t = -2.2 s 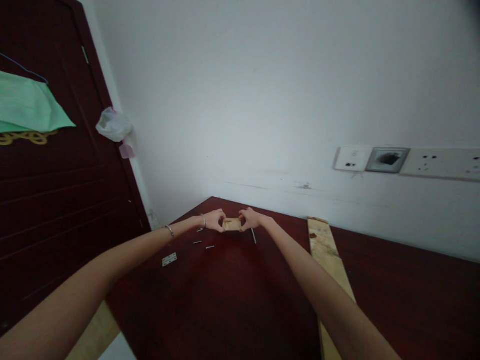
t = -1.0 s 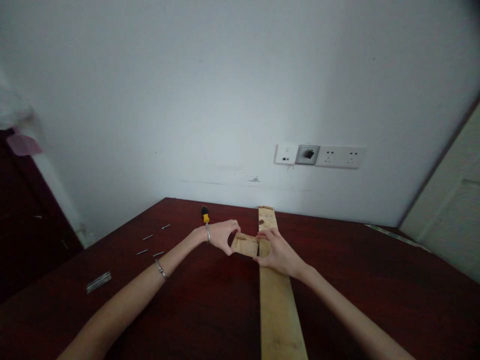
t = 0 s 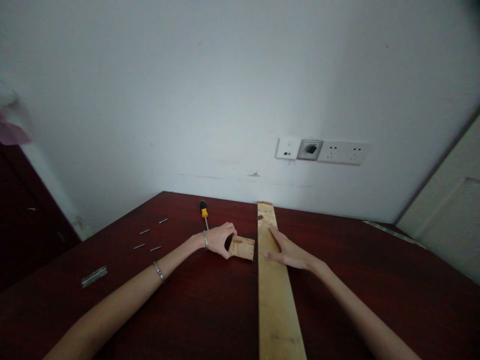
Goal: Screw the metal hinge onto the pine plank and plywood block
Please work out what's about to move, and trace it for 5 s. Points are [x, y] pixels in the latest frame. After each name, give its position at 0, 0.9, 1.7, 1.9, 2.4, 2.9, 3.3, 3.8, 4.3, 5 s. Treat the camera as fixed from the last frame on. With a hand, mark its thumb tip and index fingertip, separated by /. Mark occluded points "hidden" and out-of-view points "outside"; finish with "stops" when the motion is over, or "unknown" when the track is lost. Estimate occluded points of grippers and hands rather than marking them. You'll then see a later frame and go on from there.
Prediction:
left hand: [229, 257]/[235, 240] [230, 262]/[235, 243] [232, 265]/[236, 242] [231, 265]/[237, 240] [229, 263]/[239, 235] [195, 219]/[200, 213] [118, 242]/[124, 241] [66, 287]/[92, 276] [78, 287]/[109, 273] [82, 288]/[105, 279]
right hand: [265, 255]/[268, 226] [269, 249]/[269, 227] [269, 248]/[270, 228] [270, 247]/[270, 229] [269, 249]/[270, 229] [269, 247]/[269, 230] [258, 243]/[256, 230] [218, 253]/[215, 247] [226, 255]/[223, 252] [231, 256]/[226, 250]

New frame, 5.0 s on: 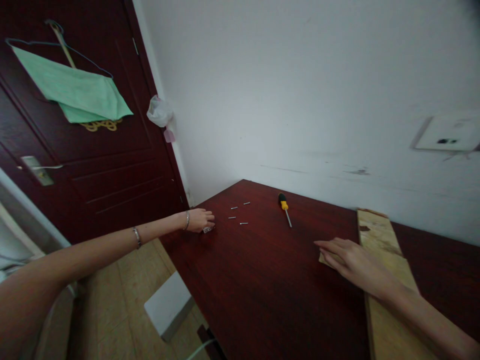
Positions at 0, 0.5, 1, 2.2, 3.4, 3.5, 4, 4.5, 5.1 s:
metal hinge: [207, 229] [207, 229] [208, 228] [326, 215] [363, 233] [364, 233] [363, 233] stops
left hand: [203, 229]/[213, 229] [201, 233]/[213, 228] [203, 232]/[210, 228] [319, 221]/[325, 211] [354, 239]/[363, 228] stops
right hand: [322, 253]/[314, 245] [320, 254]/[311, 245] [324, 255]/[315, 245] [359, 245]/[351, 224] [356, 233]/[352, 229] [357, 233]/[353, 228] [359, 233]/[358, 226] [367, 231]/[364, 231] [367, 231]/[369, 232]

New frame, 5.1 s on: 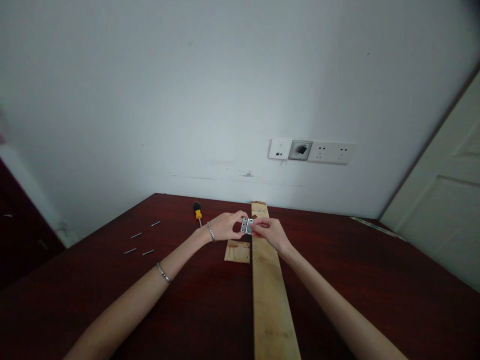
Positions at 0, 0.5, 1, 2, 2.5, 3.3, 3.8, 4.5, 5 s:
metal hinge: [247, 226] [247, 225] [248, 226] [249, 228] [250, 226] [254, 220] stops
left hand: [243, 233]/[249, 220] [244, 232]/[249, 218] [246, 233]/[252, 217] [251, 236]/[253, 219] [250, 236]/[253, 218] [255, 227]/[259, 219] [254, 222]/[256, 223] [249, 221]/[250, 218] [250, 222]/[253, 220]

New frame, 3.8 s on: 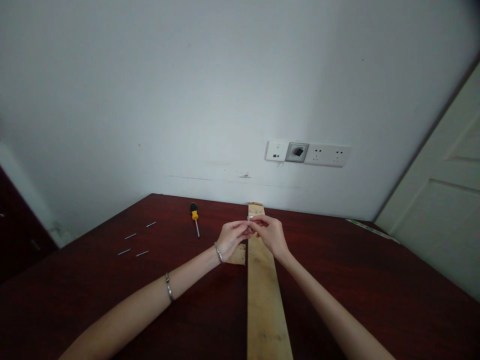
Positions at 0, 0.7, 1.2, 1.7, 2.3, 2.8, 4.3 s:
left hand: [250, 223]/[252, 225] [245, 222]/[246, 220] [246, 223]/[249, 222] [248, 227]/[251, 227] [249, 228]/[252, 228] [247, 224]/[251, 231] [252, 238]/[251, 213]
right hand: [249, 222]/[249, 221] [255, 214]/[254, 217] [251, 218]/[248, 215] [248, 221]/[247, 222] [250, 220]/[249, 222] [252, 223]/[249, 224] [256, 222]/[256, 212]

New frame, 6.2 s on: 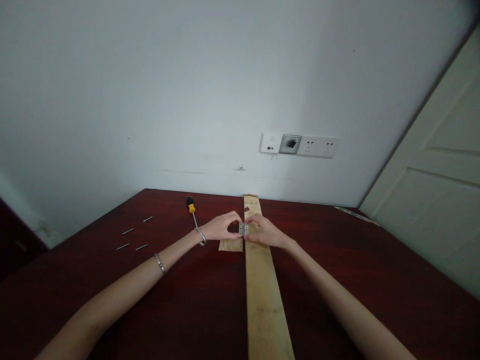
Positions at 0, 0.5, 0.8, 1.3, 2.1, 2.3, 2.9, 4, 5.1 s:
metal hinge: [244, 230] [244, 240] [243, 242] stops
left hand: [241, 236]/[243, 226] [240, 248]/[242, 237] [241, 250]/[243, 238] [242, 252]/[245, 238] [242, 253]/[245, 238] [242, 252]/[245, 237] [241, 256]/[244, 235] [239, 255]/[244, 232] [239, 256]/[244, 231]
right hand: [247, 237]/[245, 225] [247, 248]/[245, 236] [248, 248]/[247, 237] [249, 248]/[247, 237] stops

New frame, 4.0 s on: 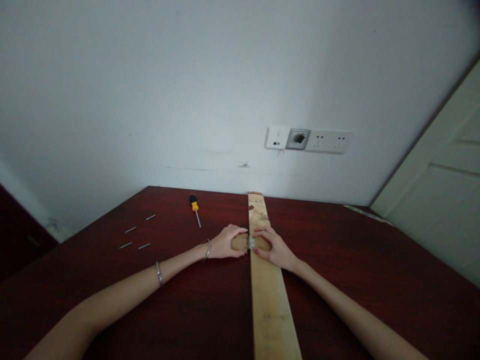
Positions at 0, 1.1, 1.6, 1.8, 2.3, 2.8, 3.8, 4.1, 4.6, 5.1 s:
silver screw: [145, 246] [145, 246] [145, 246] [145, 246] [145, 246] [145, 246] [145, 246] [146, 247] [147, 246] [206, 216]
left hand: [243, 256]/[248, 232] [243, 257]/[248, 231] [243, 256]/[245, 223] [243, 256]/[246, 223] [243, 256]/[246, 223] [243, 256]/[246, 223] [160, 234]/[161, 234] [147, 247]/[146, 246] [141, 249]/[142, 250] [203, 219]/[203, 221]
right hand: [256, 250]/[253, 238] [256, 250]/[253, 238] [257, 249]/[253, 238] [257, 249]/[252, 238] [257, 249]/[252, 237] [257, 247]/[253, 235] [265, 239]/[261, 238] [264, 242]/[260, 241] [269, 236]/[265, 236] [263, 228]/[260, 226]

